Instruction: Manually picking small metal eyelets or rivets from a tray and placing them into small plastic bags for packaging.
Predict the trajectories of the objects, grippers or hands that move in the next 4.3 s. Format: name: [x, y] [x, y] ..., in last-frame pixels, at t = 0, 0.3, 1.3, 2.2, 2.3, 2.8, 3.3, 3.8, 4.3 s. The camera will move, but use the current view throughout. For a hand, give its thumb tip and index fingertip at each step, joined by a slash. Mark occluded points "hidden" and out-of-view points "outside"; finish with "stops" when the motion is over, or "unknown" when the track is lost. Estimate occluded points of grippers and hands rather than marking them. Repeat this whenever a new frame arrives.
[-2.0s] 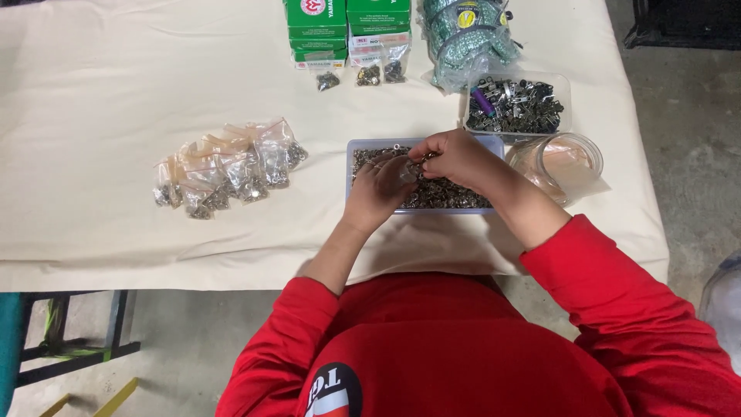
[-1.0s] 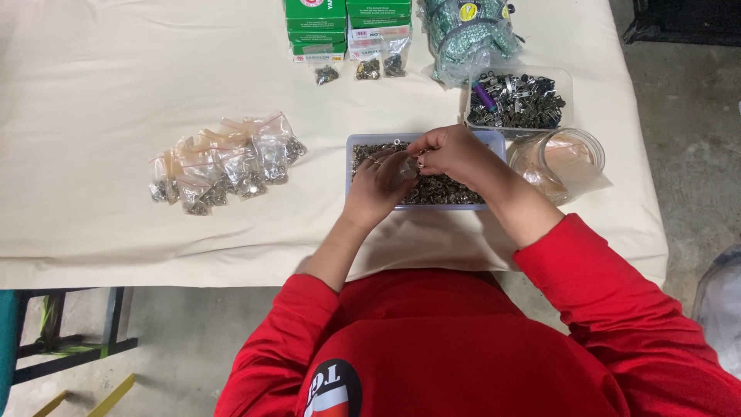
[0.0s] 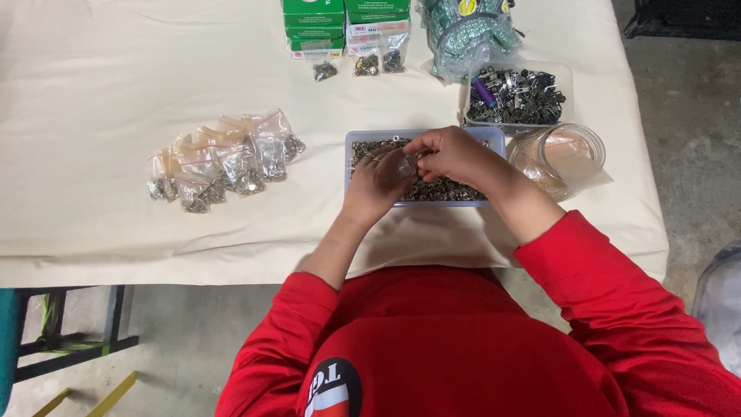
handful of metal eyelets: [423, 161] [428, 161] [427, 154] [425, 152] [419, 156] [443, 149] [419, 155] stops
right hand: [421, 164]/[409, 154] [425, 156]/[417, 147] [429, 156]/[416, 143] [430, 154]/[416, 143] [422, 155]/[408, 149] [442, 150]/[431, 136] [422, 159]/[401, 151] [424, 153]/[408, 142] [424, 150]/[414, 141]

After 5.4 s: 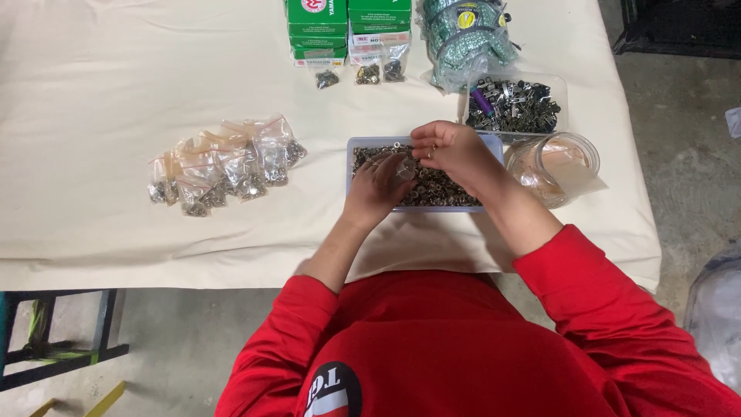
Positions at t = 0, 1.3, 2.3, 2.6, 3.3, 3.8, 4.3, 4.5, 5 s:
small clear zip bag with eyelets: [405, 169] [389, 156] [396, 163] [399, 164] stops
handful of metal eyelets: hidden hidden [449, 169] [436, 166] [416, 157] [416, 155] [432, 146] stops
left hand: [412, 182]/[406, 151] [404, 172]/[391, 148] [406, 178]/[392, 151] [410, 180]/[399, 151] stops
right hand: [435, 156]/[411, 135] [445, 171]/[433, 161] [452, 156]/[442, 151] [435, 164]/[431, 152] [421, 158]/[406, 151] [425, 148]/[407, 143] [434, 151]/[419, 133] [435, 161]/[409, 143] [432, 156]/[416, 141]

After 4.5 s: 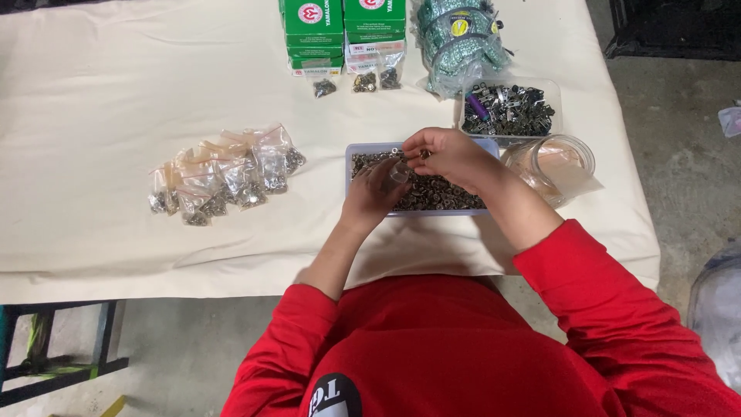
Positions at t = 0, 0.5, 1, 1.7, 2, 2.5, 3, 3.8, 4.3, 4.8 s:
small clear zip bag with eyelets: [399, 173] [398, 172] [398, 173] [398, 173] [398, 173] [397, 175] [395, 174] [391, 202] [382, 213] [385, 208]
left hand: [407, 186]/[397, 159] [406, 185]/[397, 157] [407, 186]/[396, 160] [406, 186]/[398, 160] [407, 187]/[399, 161] [406, 192]/[397, 165] [408, 191]/[398, 163] [404, 223]/[410, 202] [399, 225]/[404, 212] [380, 210]/[385, 217]
right hand: [431, 166]/[405, 148] [428, 161]/[412, 146] [421, 163]/[400, 154] [421, 165]/[389, 150] [418, 166]/[385, 150] [517, 220]/[471, 222] [500, 253]/[483, 240] [409, 202]/[410, 201] [385, 209]/[388, 211] [397, 196]/[387, 193]

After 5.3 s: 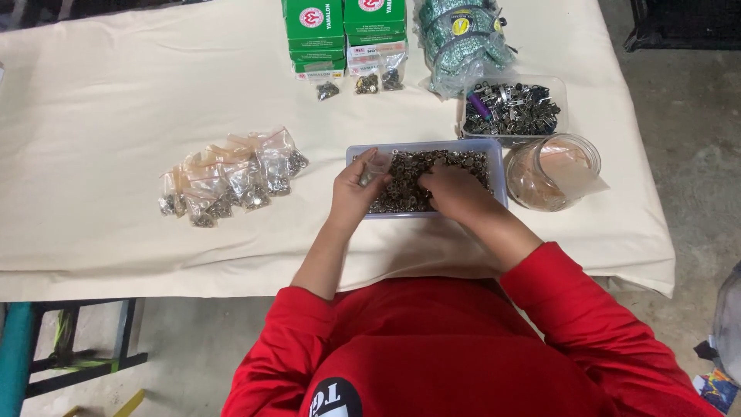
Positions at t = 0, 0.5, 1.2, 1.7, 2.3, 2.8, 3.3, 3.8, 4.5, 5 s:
small clear zip bag with eyelets: [375, 169] [390, 176] [397, 175] stops
handful of metal eyelets: hidden [438, 179] [435, 171] [414, 165] [414, 168] [424, 163] [419, 166] [413, 167] [409, 168] [423, 165]
left hand: [391, 180]/[377, 151] [404, 189]/[390, 158] stops
right hand: [435, 198]/[424, 179] [443, 176]/[437, 165] [436, 171]/[429, 160] [417, 168]/[405, 158] [419, 169]/[408, 160] [425, 167]/[416, 154] [417, 163]/[411, 155] [418, 168]/[405, 160] [414, 168]/[404, 158] [424, 168]/[412, 155]

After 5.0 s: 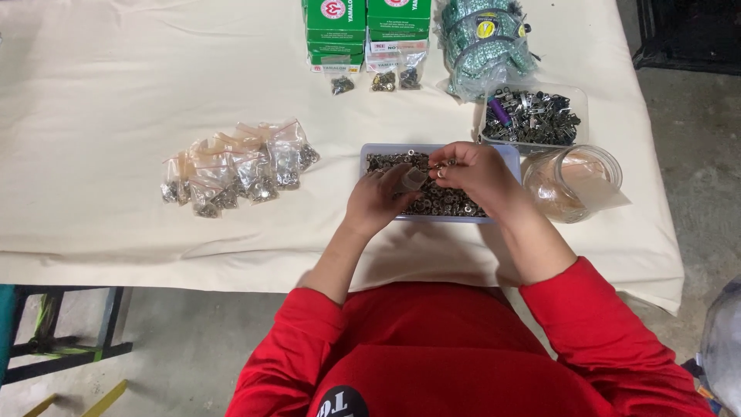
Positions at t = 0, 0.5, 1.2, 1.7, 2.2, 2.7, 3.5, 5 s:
small clear zip bag with eyelets: [412, 180] [412, 180] [381, 173] [407, 196] [399, 221] [173, 205] [182, 202] [182, 202]
left hand: [418, 196]/[409, 165] [418, 195]/[410, 164] [369, 155]/[392, 144] [420, 223]/[419, 215] [419, 241]/[413, 234] [189, 214]/[199, 208] [160, 221]/[139, 219] [364, 234]/[346, 203]
right hand: [443, 172]/[431, 158] [442, 168]/[431, 154] [433, 175]/[423, 145] [416, 193]/[413, 188] [411, 214]/[394, 195] [469, 247]/[454, 224] [494, 252]/[480, 235] [639, 183]/[623, 180]

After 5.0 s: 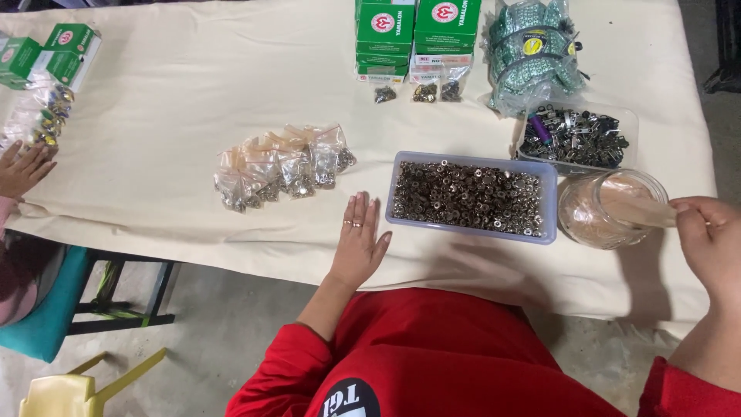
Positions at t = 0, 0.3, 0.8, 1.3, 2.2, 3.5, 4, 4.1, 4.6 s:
empty small clear zip bag: [640, 210] [687, 199] [466, 221] [449, 218] [422, 271] [435, 270] [421, 287] [428, 277] [431, 283]
left hand: [389, 233]/[375, 201] [388, 233]/[372, 200] [445, 270]/[454, 241] [423, 223]/[433, 215] [435, 269]/[442, 270] [437, 273]/[446, 262] [435, 296]/[449, 268] [436, 291]/[448, 265] [441, 303]/[453, 277]
right hand: [689, 209]/[672, 205] outside/[725, 197] [516, 213]/[502, 229] [468, 238]/[468, 214] [443, 271]/[439, 256] [443, 280]/[448, 276] [446, 288]/[443, 283] [446, 290]/[434, 284] [431, 291]/[441, 311]

